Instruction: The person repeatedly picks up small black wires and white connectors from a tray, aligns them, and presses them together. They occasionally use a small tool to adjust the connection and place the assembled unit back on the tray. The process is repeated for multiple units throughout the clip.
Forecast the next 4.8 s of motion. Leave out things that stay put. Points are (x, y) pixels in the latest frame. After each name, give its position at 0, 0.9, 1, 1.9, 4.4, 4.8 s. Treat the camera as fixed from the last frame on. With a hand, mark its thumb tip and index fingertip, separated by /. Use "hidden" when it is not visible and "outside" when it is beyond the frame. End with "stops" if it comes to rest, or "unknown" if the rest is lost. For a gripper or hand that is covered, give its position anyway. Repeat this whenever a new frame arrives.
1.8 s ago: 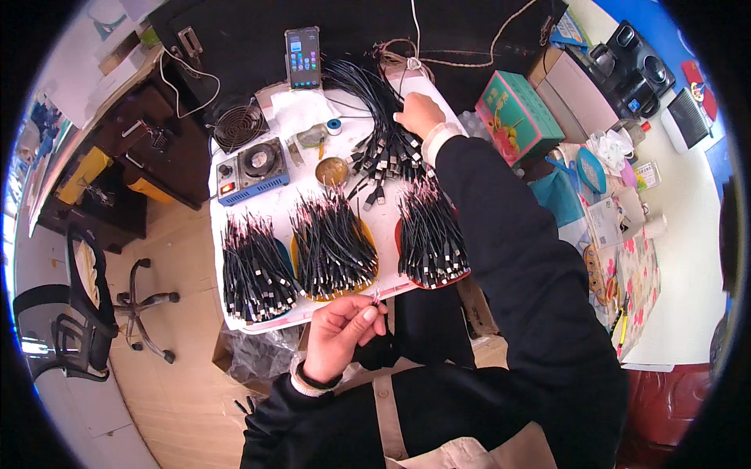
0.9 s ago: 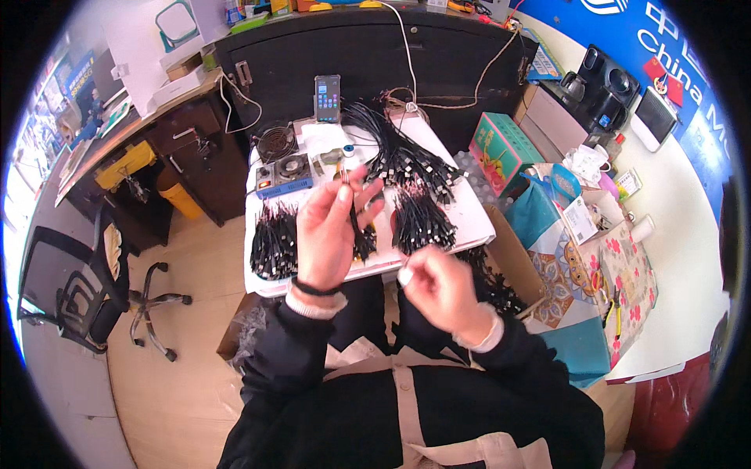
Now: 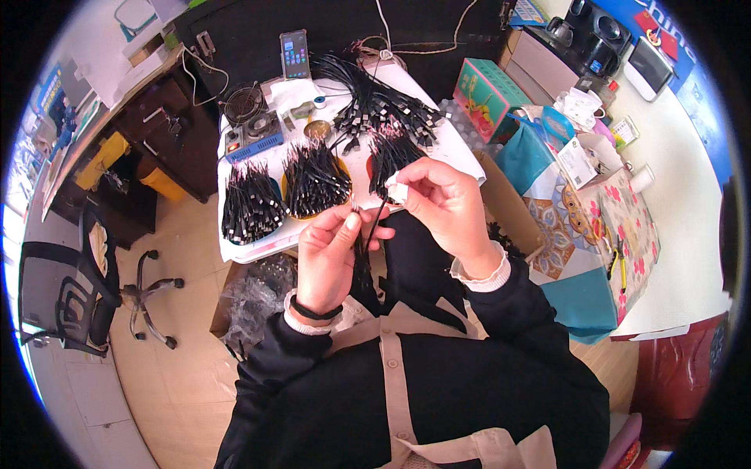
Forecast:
bunch of black cables: (361, 252) (379, 237) (381, 238) (382, 238) (398, 250) (391, 254)
left hand: (356, 216)/(372, 215) (374, 237)/(389, 240) (376, 240)/(389, 242) (381, 242)/(390, 242) (394, 255)/(398, 254) (387, 260)/(391, 256)
right hand: (397, 193)/(395, 183) (393, 219)/(379, 210) (395, 220)/(383, 213) (389, 220)/(384, 204) (420, 250)/(412, 236) (410, 247)/(408, 239)

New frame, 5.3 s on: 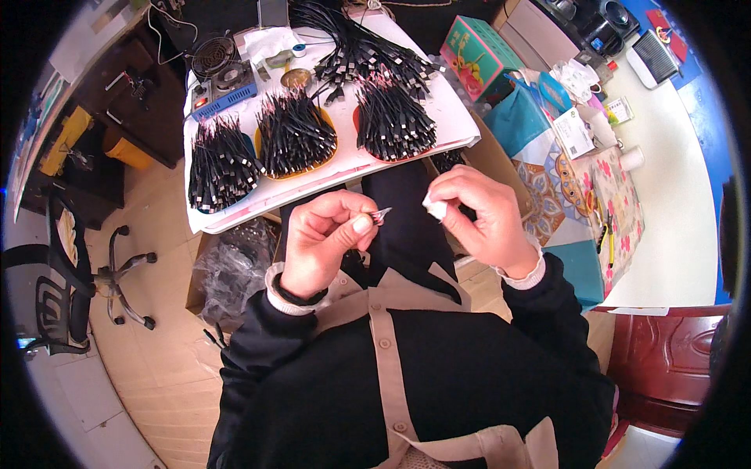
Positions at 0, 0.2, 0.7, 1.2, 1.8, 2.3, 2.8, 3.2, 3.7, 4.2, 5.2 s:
bunch of black cables: (373, 219) (382, 223) (388, 222) (391, 222) (387, 231) (387, 220) (358, 168) (274, 160) (279, 214) (274, 217) (259, 235)
left hand: (372, 223)/(380, 213) (372, 223)/(382, 217) (380, 222)/(385, 219) (384, 223)/(389, 217) (376, 226)/(391, 224) (381, 225)/(391, 215) (350, 163)/(360, 152) (298, 52)/(294, 53) (296, 80)/(293, 82) (294, 80)/(291, 78) (218, 88)/(215, 87)
right hand: (435, 213)/(431, 203) (427, 216)/(420, 193) (403, 215)/(396, 219) (410, 220)/(408, 214) (406, 222)/(409, 215) (410, 225)/(409, 207) (390, 168)/(393, 138) (379, 186)/(368, 175) (377, 202)/(363, 191) (374, 206)/(360, 194) (366, 224)/(353, 216)

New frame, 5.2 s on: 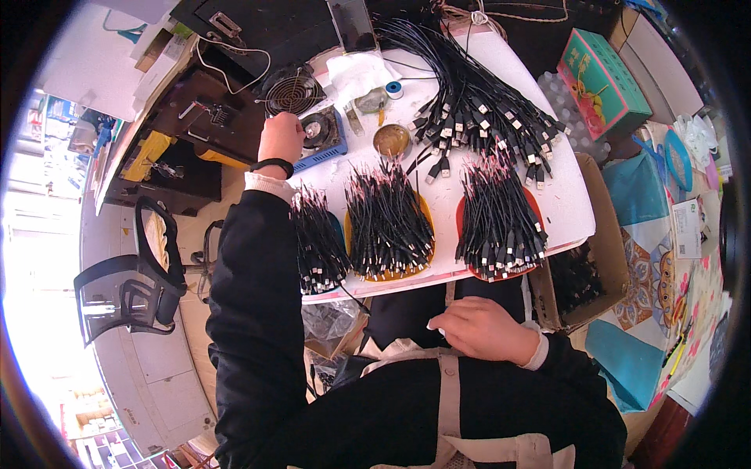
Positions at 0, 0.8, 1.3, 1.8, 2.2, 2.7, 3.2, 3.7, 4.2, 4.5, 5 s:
bunch of black cables: (350, 295) (299, 232) (704, 345) (580, 205) hidden hidden hidden hidden hidden hidden hidden
bunch of black cables: hidden hidden hidden hidden hidden hidden (275, 246) (310, 275) (371, 317) (400, 323) (420, 346)
short black cable: hidden hidden hidden hidden hidden hidden hidden (397, 221) (382, 304) hidden hidden
left hand: (302, 133)/(299, 131) (311, 238)/(313, 228) (443, 350)/(445, 275) (339, 293)/(344, 277) (284, 252)/(282, 250) (301, 224)/(291, 236) (268, 237)/(274, 239) (305, 263)/(318, 260) (355, 293)/(373, 288) (387, 320)/(404, 317) (417, 335)/(429, 335)
right hand: (449, 333)/(437, 325) (431, 345)/(421, 326) (673, 359)/(672, 332) (590, 202)/(582, 204) (590, 204)/(587, 200) (567, 270)/(563, 263) (410, 228)/(416, 220) (401, 208)/(413, 204) (411, 324)/(414, 326) (428, 347)/(440, 343) (433, 349)/(436, 346)

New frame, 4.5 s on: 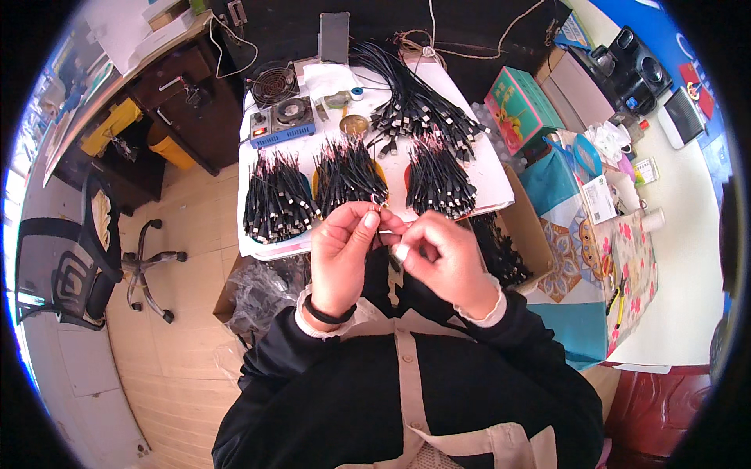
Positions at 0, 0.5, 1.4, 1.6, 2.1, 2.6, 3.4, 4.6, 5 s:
bunch of black cables: (379, 223) (399, 236) (400, 242) (400, 243) (405, 244) (411, 246) (399, 231) (391, 232) (386, 229)
left hand: (371, 214)/(384, 213) (394, 230)/(403, 232) (395, 240)/(400, 244) (394, 241)/(402, 244) (400, 246)/(408, 249) (405, 250)/(415, 244) (398, 225)/(406, 227) (389, 226)/(399, 228) (384, 213)/(394, 211)
right hand: (401, 250)/(412, 243) (412, 231)/(415, 226) (412, 240)/(411, 232) (414, 242)/(409, 233) (417, 240)/(414, 237) (418, 230)/(406, 227) (447, 162)/(457, 163) (448, 163)/(459, 163) (445, 165)/(451, 165)

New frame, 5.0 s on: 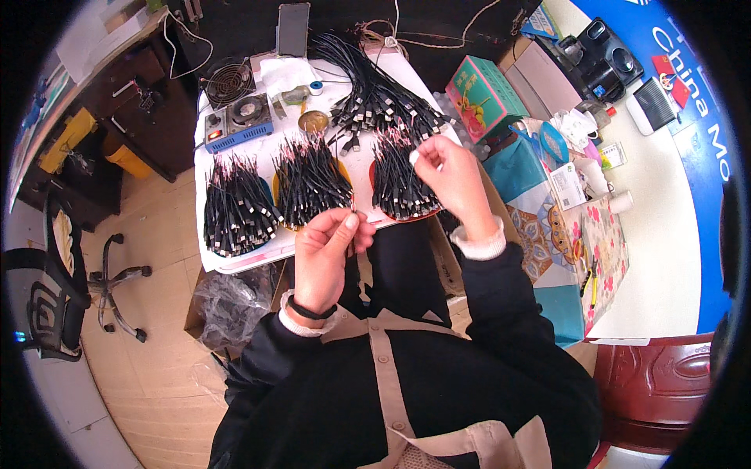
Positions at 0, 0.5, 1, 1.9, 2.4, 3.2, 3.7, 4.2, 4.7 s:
bunch of black cables: (356, 234) (373, 250) (387, 241) (370, 227) (351, 221) (346, 238) (398, 262) (406, 246) (404, 244)
short black cable: (418, 182) (381, 232) hidden hidden hidden hidden hidden hidden hidden
long black USB cable: hidden hidden hidden (383, 77) (381, 70) (362, 113) (416, 227) hidden hidden
left hand: (352, 217)/(363, 215) (375, 220)/(387, 211) (382, 233)/(395, 232) (366, 222)/(378, 228) (347, 215)/(361, 220) (329, 181)/(350, 184) (394, 253)/(406, 251) (402, 234)/(419, 233) (399, 235)/(413, 238)
right hand: (413, 161)/(419, 160) (388, 243)/(396, 235) (405, 226)/(401, 223) (390, 85)/(397, 83) (381, 53)/(388, 61) (387, 285)/(389, 275) (443, 192)/(429, 182) (422, 221)/(414, 201) (421, 227)/(421, 223)

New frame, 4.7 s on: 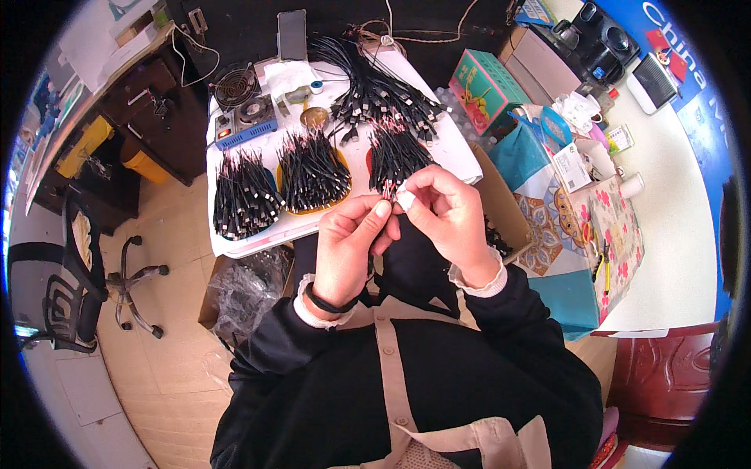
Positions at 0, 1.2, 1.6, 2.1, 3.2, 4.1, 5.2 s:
bunch of black cables: (390, 213) (397, 228) (399, 231) (398, 230) (396, 236) (395, 241) (390, 263)
left hand: (384, 205)/(399, 209) (388, 232)/(402, 237) (390, 236)/(405, 242) (392, 235)/(406, 241) (387, 243)/(397, 249) (383, 256)/(393, 239) (384, 268)/(391, 266)
right hand: (405, 197)/(405, 194) (410, 212)/(395, 200) (411, 221)/(404, 214) (402, 220)/(401, 217) (406, 211)/(411, 222) (410, 244)/(406, 243) (405, 269)/(405, 252)

